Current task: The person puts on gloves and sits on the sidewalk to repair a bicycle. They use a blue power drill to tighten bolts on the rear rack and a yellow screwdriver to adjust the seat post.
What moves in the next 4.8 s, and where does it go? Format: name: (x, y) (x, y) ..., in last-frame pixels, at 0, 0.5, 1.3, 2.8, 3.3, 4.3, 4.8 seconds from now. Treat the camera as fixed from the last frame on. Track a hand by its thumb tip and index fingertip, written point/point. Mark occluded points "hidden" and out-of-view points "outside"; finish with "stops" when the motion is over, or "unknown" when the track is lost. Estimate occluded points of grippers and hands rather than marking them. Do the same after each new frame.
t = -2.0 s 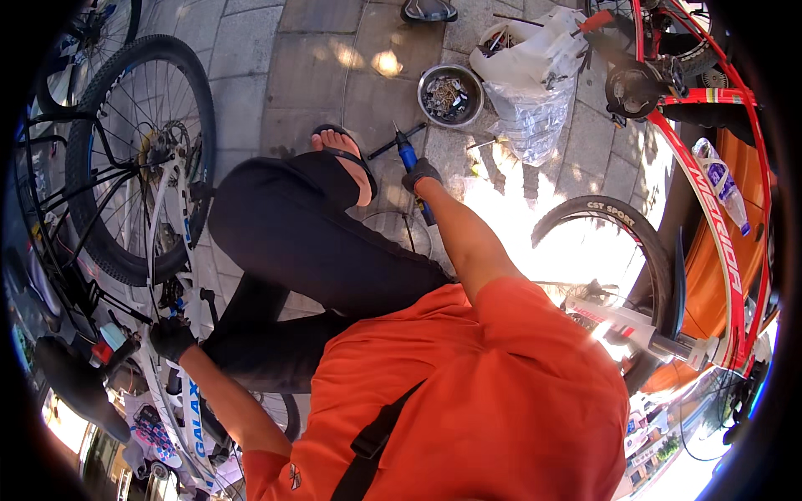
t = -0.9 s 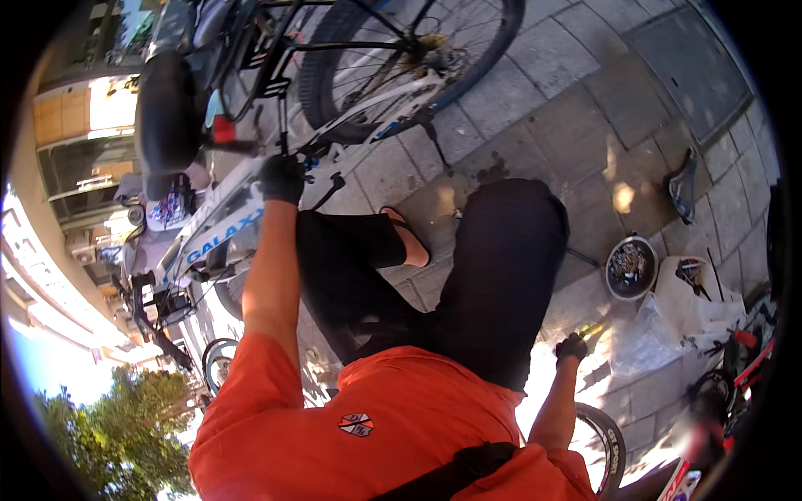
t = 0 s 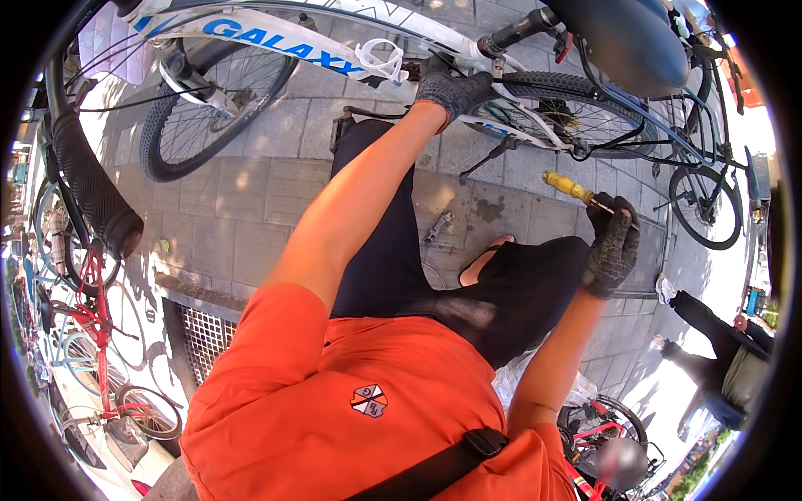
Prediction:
yellow-handled screwdriver: (584, 195) (563, 241) (543, 224) (477, 145) (473, 146) (477, 140) (475, 136)
left hand: (495, 78)/(482, 63) (362, 250)/(357, 263) (347, 246)/(336, 256) (488, 86)/(484, 77) stops
right hand: (630, 220)/(623, 205) (593, 193)/(586, 186) (552, 206)/(549, 179) (477, 156)/(470, 145) (478, 158)/(466, 142) (487, 158)/(467, 131) (481, 152)/(465, 126)

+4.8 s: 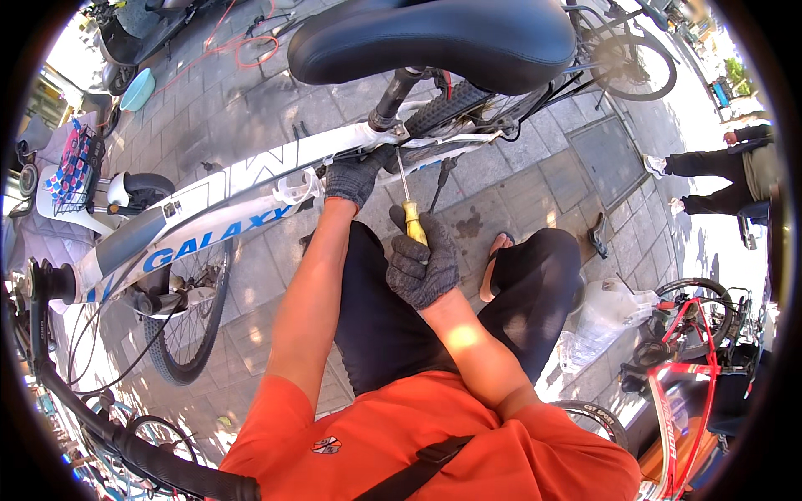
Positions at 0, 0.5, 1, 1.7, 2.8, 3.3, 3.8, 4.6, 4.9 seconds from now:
left hand: (389, 150)/(380, 138) (391, 148)/(381, 136) (387, 149)/(381, 142) (387, 151)/(376, 138) (386, 150)/(374, 132) (385, 147)/(374, 132) (382, 147)/(369, 133) (384, 155)/(383, 169) (406, 166)/(402, 172)
right hand: (425, 217)/(397, 209) (418, 211)/(404, 214) (419, 207)/(400, 204) (418, 209)/(420, 198) (397, 209)/(395, 207) (394, 208)/(395, 215) (394, 207)/(403, 207) (410, 207)/(398, 211) (400, 208)/(399, 212)

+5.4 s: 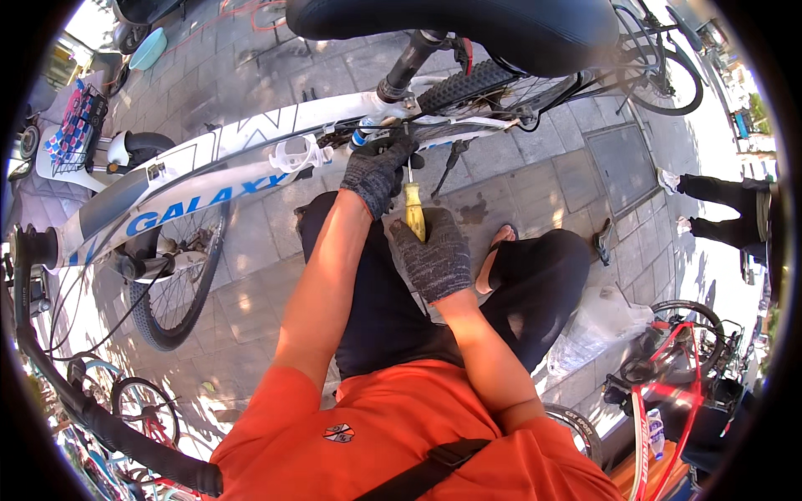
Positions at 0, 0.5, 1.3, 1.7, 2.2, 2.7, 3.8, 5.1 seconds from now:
yellow-handled screwdriver: (412, 193) (412, 195) (406, 194) (402, 194) (403, 193) (402, 190) (387, 186) (406, 195)
left hand: (412, 139)/(416, 146) (421, 142)/(424, 151) (408, 133)/(414, 143) (407, 137)/(411, 143) (403, 132)/(407, 135) (408, 130)/(410, 135) (392, 114)/(395, 129) (407, 120)/(409, 131)
right hand: (412, 226)/(398, 227) (398, 241)/(412, 226) (420, 243)/(407, 232) (421, 236)/(399, 230) (411, 238)/(394, 233) (393, 237)/(391, 225) stops

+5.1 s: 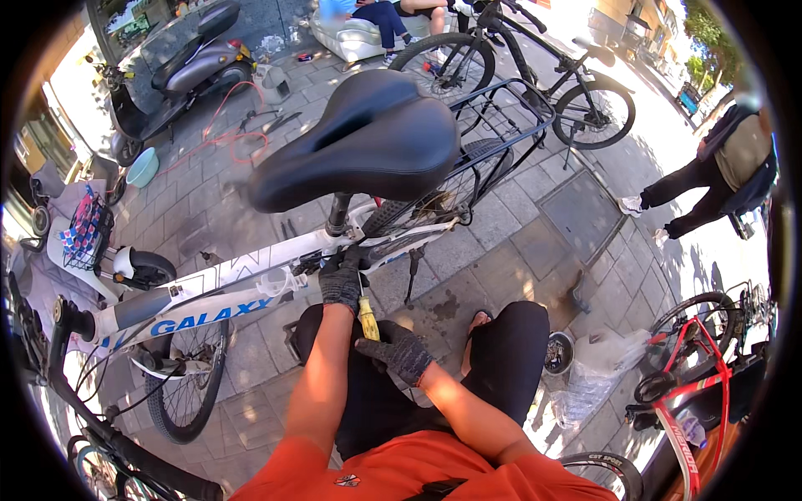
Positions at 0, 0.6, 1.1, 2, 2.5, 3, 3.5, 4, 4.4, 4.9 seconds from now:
yellow-handled screwdriver: (365, 306) (374, 306) (385, 301) (355, 309) (472, 290) (523, 372) (502, 381) stops
left hand: (354, 246)/(360, 254) (355, 245)/(372, 252) (364, 244)/(371, 252) (337, 241)/(341, 253) (337, 242)/(338, 257) (385, 253)/(390, 261) (438, 292)/(437, 294) (449, 307)/(447, 310) (457, 309)/(454, 314) (459, 313)/(456, 317)
right hand: (358, 344)/(362, 335) (375, 345)/(375, 346) (380, 333)/(378, 328) (372, 343)/(367, 341) (484, 329)/(470, 318) (515, 373)/(511, 381) (538, 367)/(536, 370) (542, 350)/(542, 347) (545, 356)/(546, 355) (546, 343)/(545, 347)

